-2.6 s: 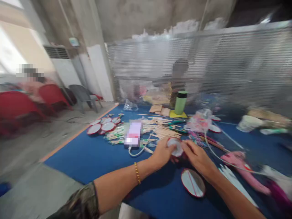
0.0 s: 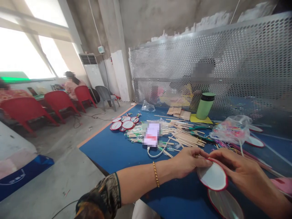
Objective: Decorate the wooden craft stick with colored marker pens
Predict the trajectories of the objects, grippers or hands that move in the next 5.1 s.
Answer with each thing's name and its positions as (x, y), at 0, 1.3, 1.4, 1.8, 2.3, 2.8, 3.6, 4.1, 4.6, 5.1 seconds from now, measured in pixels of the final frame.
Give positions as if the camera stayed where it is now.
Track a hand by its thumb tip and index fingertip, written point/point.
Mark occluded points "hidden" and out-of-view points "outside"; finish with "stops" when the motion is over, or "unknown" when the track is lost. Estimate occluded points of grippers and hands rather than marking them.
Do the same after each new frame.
round red-rimmed white disc: (212, 175) (220, 191) (220, 184) (204, 157) (196, 149) (198, 148) (194, 143) (193, 142) (193, 141) (196, 142)
small colored rubber band: (206, 157) (220, 162) (218, 161) (211, 156) hidden hidden hidden hidden hidden hidden
left hand: (219, 168)/(210, 161) (223, 180)/(219, 176) (220, 172)/(212, 168) (202, 147)/(200, 148) (191, 141)/(192, 142) (193, 148)/(199, 141) (187, 142)/(189, 139) (185, 139)/(188, 137) (186, 138)/(188, 136) (189, 137)/(191, 136)
right hand: (207, 160)/(208, 161) (217, 152)/(217, 158) unknown

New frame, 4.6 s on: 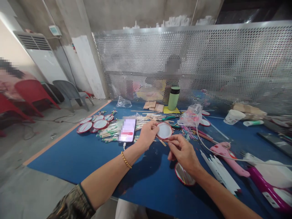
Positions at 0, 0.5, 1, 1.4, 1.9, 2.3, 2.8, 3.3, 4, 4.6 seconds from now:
round red-rimmed white disc: (164, 131) (167, 131) (177, 142) (181, 145) (180, 148) (181, 148) (172, 154) (175, 151) (174, 154) (170, 153)
left hand: (159, 129)/(160, 127) (160, 128)/(162, 126) (164, 141)/(168, 138) (165, 144)/(171, 139) (164, 145)/(170, 141) (168, 143)/(170, 141) (167, 143)/(170, 145) (167, 142)/(169, 144) (168, 144)/(173, 146) (165, 144)/(173, 144)
right hand: (166, 141)/(169, 141) (171, 138)/(172, 135) (199, 127)/(195, 126) (194, 130)/(189, 130) (188, 129)/(184, 129) (186, 129)/(183, 129) (182, 133)/(181, 135) (184, 130)/(180, 130) (186, 131)/(182, 131) (182, 131)/(180, 132)

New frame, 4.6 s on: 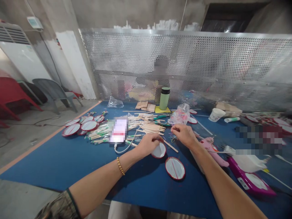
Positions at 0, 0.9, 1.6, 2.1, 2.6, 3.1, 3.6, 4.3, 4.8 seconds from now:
round red-rimmed white disc: (158, 150) (150, 154) (150, 154) (150, 154) (150, 154) (150, 154) (150, 154) (154, 144) (159, 142)
small colored rubber band: (173, 134) (163, 137) (163, 139) (163, 137) (164, 139) (165, 136) (166, 133) (160, 132) (163, 130)
left hand: (156, 143)/(164, 142) (163, 143)/(165, 143) (163, 141)/(164, 141) (162, 139)/(163, 138) (164, 141)/(163, 143) (162, 140)/(161, 141) (164, 136)/(164, 136) (156, 128)/(159, 131) (162, 133)/(163, 140)
right hand: (172, 129)/(170, 131) (165, 135)/(164, 137) (162, 140)/(163, 143) (160, 138)/(163, 141) (161, 139)/(164, 142) (165, 136)/(171, 142) (169, 133)/(166, 128) (161, 138)/(159, 132) (165, 137)/(163, 132)

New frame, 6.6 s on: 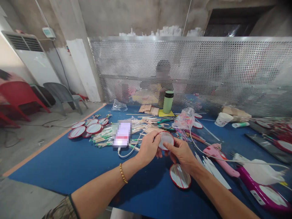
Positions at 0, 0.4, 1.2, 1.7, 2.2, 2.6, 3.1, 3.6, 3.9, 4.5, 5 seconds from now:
round red-rimmed white disc: (166, 141) (162, 138) (159, 135) (158, 134) (163, 136) (163, 143) (165, 149) (164, 149) (164, 150) (167, 154) (164, 154)
small colored rubber band: hidden hidden hidden hidden hidden hidden hidden hidden hidden (178, 139) (172, 144)
left hand: (163, 135)/(163, 140) (159, 132)/(161, 136) (155, 129)/(155, 136) (154, 128)/(154, 135) (158, 130)/(158, 135) (158, 139)/(162, 142) (160, 142)/(164, 146) (160, 143)/(162, 147) (160, 143)/(162, 148) (162, 148)/(166, 144) (159, 149)/(165, 146)
right hand: (162, 141)/(163, 146) (164, 138)/(161, 142) (166, 136)/(161, 137) (166, 136)/(160, 136) (176, 128)/(168, 130) (183, 130)/(181, 133) (181, 128)/(180, 131) (176, 126)/(178, 123) (173, 124)/(175, 120) (176, 135)/(177, 137) (172, 143)/(174, 146)

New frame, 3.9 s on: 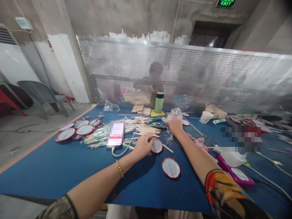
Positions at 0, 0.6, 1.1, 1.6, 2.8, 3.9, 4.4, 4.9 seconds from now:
round red-rimmed white disc: (156, 146) (159, 150) (156, 150) (156, 155) (156, 155) (157, 152) (161, 142) (162, 144)
small colored rubber band: hidden (168, 135) (163, 140) (161, 142) (156, 139) hidden (163, 138) hidden
left hand: (152, 141)/(155, 145) (155, 145)/(158, 141) (152, 146)/(157, 143) (160, 143)/(162, 143) (151, 132)/(153, 135) (154, 161)/(157, 148) (157, 150)/(163, 134) (156, 151)/(165, 136)
right hand: (164, 123)/(166, 119) (166, 132)/(168, 134) (163, 139)/(165, 142) (158, 143)/(161, 146) (165, 145)/(157, 143) (168, 139)/(166, 141) (162, 138)/(162, 136) (160, 144)/(157, 140)

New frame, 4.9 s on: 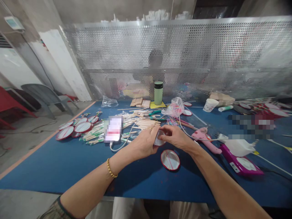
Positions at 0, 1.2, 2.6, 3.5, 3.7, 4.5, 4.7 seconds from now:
round red-rimmed white disc: (159, 137) (150, 125) (157, 134) (156, 135) (155, 135) (157, 134) (160, 134)
left hand: (155, 144)/(163, 129) (150, 131)/(149, 118) (157, 143)/(162, 125) (153, 128)/(157, 129) (152, 128)/(156, 130) (151, 128)/(155, 127) (154, 137)/(155, 139)
right hand: (158, 137)/(156, 134) (157, 132)/(158, 134) (160, 128)/(158, 128) (160, 130)/(158, 131) (160, 130)/(159, 131) (162, 129)/(161, 131) (165, 130)/(164, 131)

